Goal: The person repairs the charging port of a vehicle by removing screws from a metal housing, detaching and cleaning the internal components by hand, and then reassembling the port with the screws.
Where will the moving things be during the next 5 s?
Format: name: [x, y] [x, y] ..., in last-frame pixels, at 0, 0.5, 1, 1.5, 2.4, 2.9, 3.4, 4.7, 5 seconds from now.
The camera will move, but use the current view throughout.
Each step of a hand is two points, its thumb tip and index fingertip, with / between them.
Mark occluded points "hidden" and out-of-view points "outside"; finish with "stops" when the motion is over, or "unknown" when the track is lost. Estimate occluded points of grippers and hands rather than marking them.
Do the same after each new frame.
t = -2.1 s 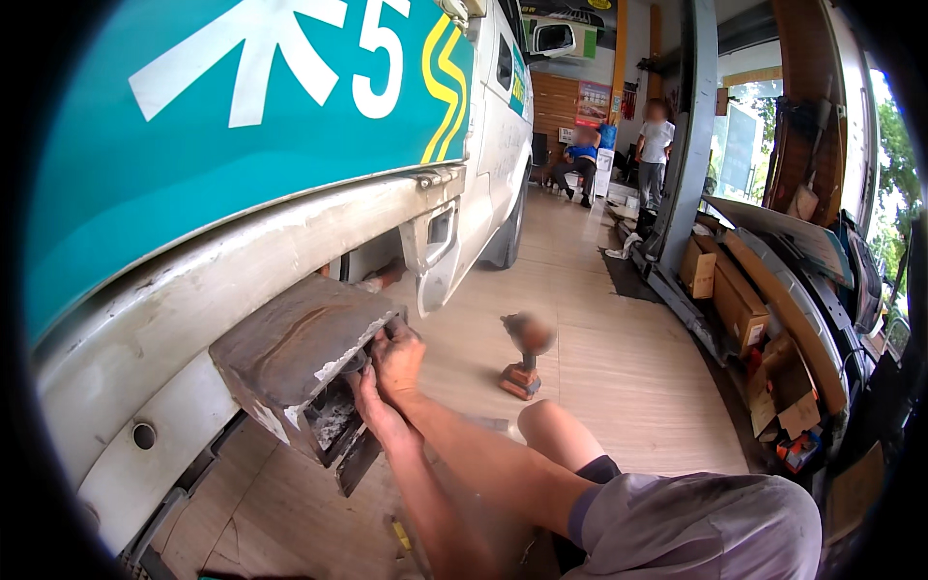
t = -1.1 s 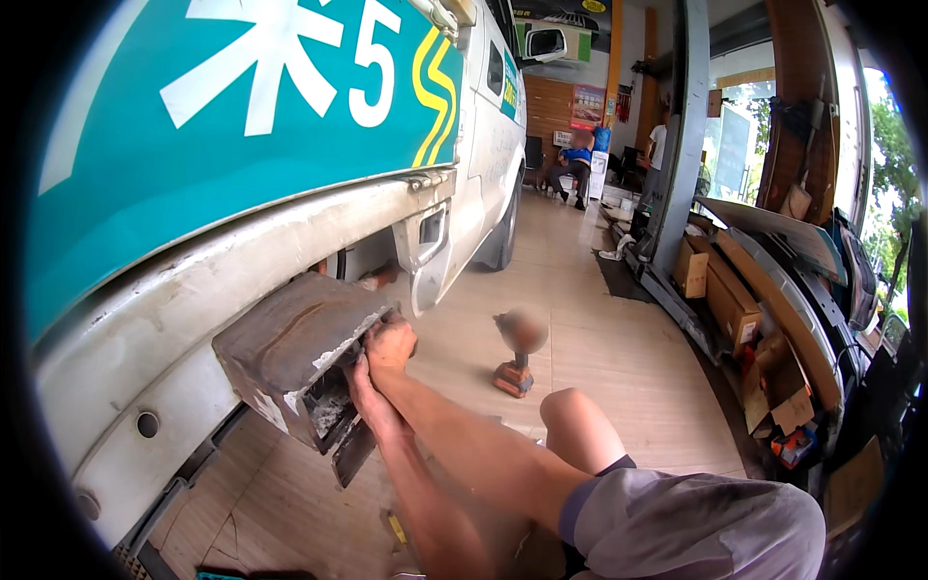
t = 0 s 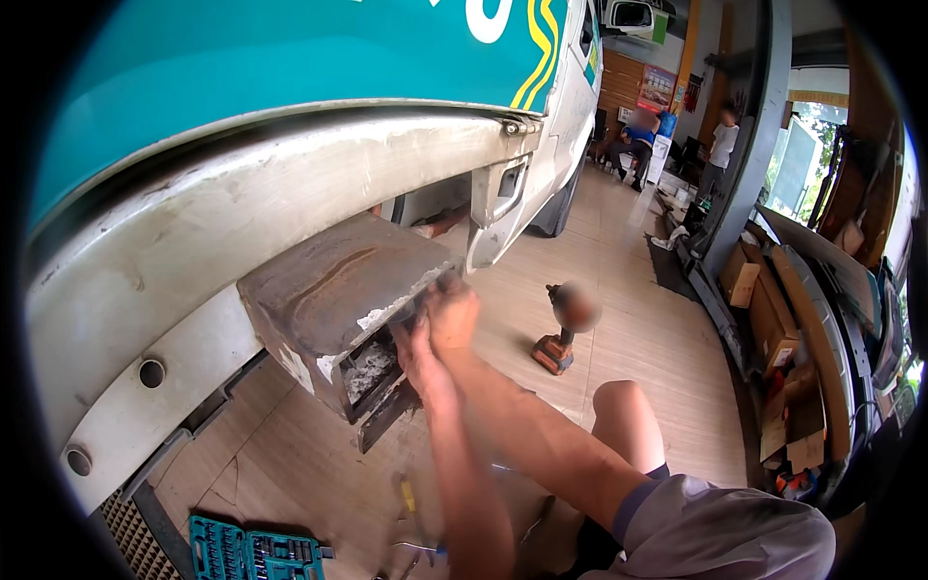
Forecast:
left hand: [420, 314]/[400, 295] [420, 312]/[406, 293] [413, 314]/[411, 291] [389, 312]/[401, 289] [399, 307]/[417, 287] [394, 305]/[409, 289] [382, 308]/[408, 295] [364, 306]/[392, 304] [372, 307]/[400, 306]
right hand: [431, 278]/[430, 278] [431, 274]/[434, 276] [422, 274]/[426, 280] [402, 272]/[406, 283] [407, 255]/[412, 268] [401, 259]/[408, 270] [410, 276]/[418, 286] [400, 331]/[412, 301] [395, 335]/[398, 314]

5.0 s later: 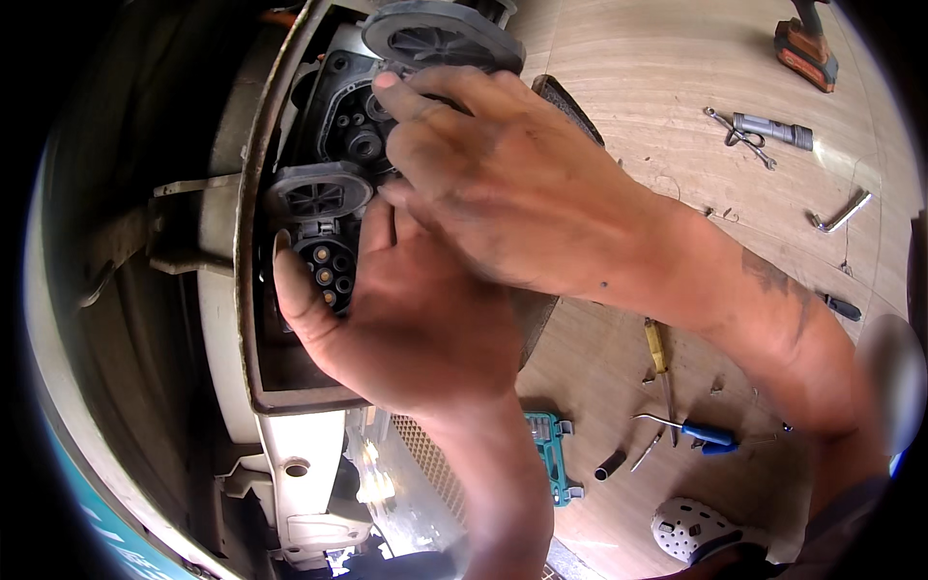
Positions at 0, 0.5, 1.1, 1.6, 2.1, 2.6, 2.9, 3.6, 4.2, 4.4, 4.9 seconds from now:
left hand: [280, 256]/[409, 140] [288, 243]/[376, 148] [279, 246]/[402, 151] [280, 241]/[391, 144] [282, 251]/[393, 148] [294, 252]/[388, 142] [307, 246]/[367, 151] [331, 213]/[375, 131] [340, 200]/[372, 137] [338, 200]/[361, 149] [333, 203]/[367, 159]
right hand: [436, 193]/[422, 151] [442, 196]/[426, 147] [445, 171]/[419, 117] [445, 168]/[414, 117] [422, 170]/[403, 128] [381, 66]/[388, 44] [389, 69]/[394, 56] [396, 51]/[399, 36] [382, 41]/[411, 36] [371, 50]/[403, 45] [376, 31]/[387, 19]

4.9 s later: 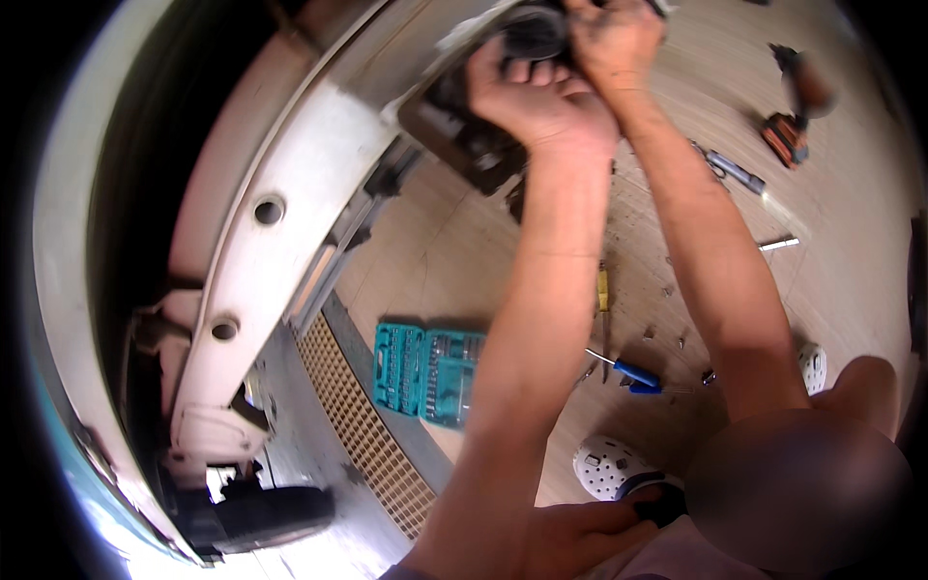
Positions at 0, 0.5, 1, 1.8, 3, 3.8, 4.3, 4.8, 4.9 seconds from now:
left hand: [486, 39]/[521, 31] [492, 35]/[527, 26] [488, 39]/[526, 26] [464, 46]/[518, 32] [466, 40]/[513, 30] [474, 51]/[516, 32] stops

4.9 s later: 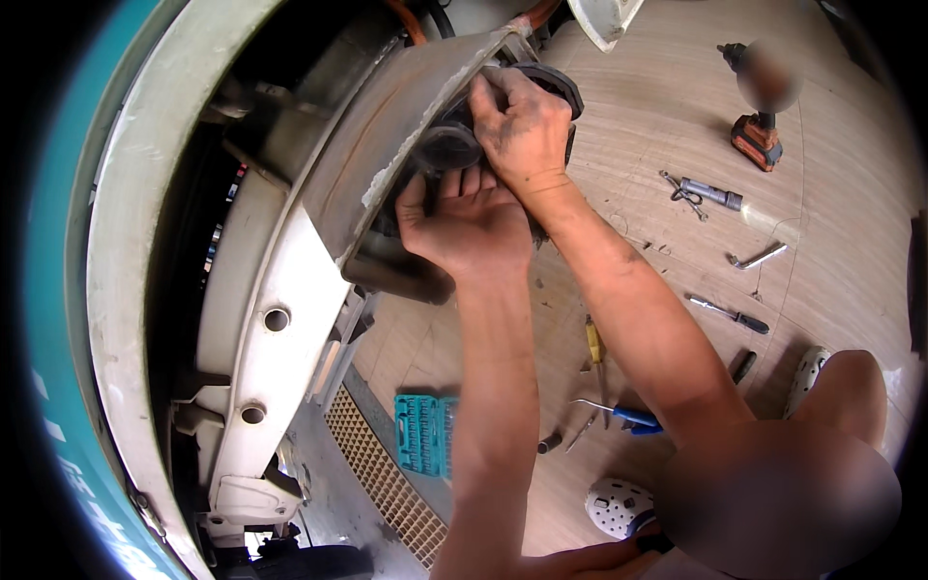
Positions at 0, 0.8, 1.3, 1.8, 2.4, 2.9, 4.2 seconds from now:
left hand: [412, 169]/[443, 136] [405, 169]/[446, 131] [407, 168]/[446, 130] [407, 169]/[449, 130] [403, 171]/[444, 131] [396, 173]/[431, 136] [379, 214]/[417, 150]
right hand: [473, 74]/[486, 75] [473, 70]/[491, 77] [473, 67]/[487, 72] [477, 68]/[493, 74] [472, 71]/[485, 66] [465, 74]/[483, 81] [445, 173]/[446, 165]

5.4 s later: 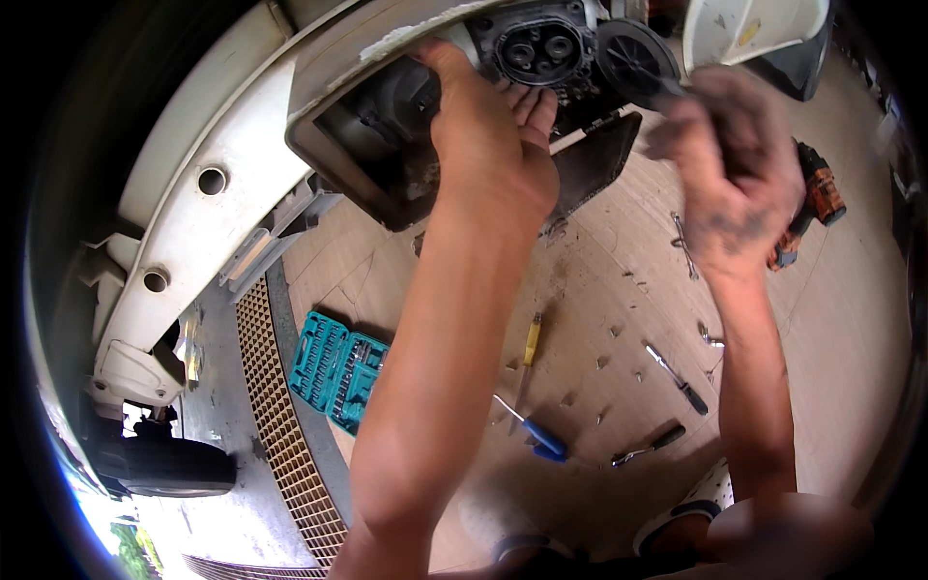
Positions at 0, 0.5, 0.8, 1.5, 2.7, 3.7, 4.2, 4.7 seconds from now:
black charging socket: [539, 51] [544, 48] [543, 48] [538, 42] [519, 61] [500, 66] stops
left hand: [423, 39]/[495, 82] [419, 35]/[496, 75] [422, 40]/[508, 77] [457, 51]/[521, 46] [437, 72]/[466, 39] [445, 69]/[473, 40] [450, 72]/[469, 50] [446, 65]/[464, 76]
right hand: [674, 100]/[680, 71] [652, 78]/[674, 56] [642, 60]/[662, 70] [632, 49]/[658, 61] [517, 22]/[520, 7] [506, 24]/[509, 4] stops

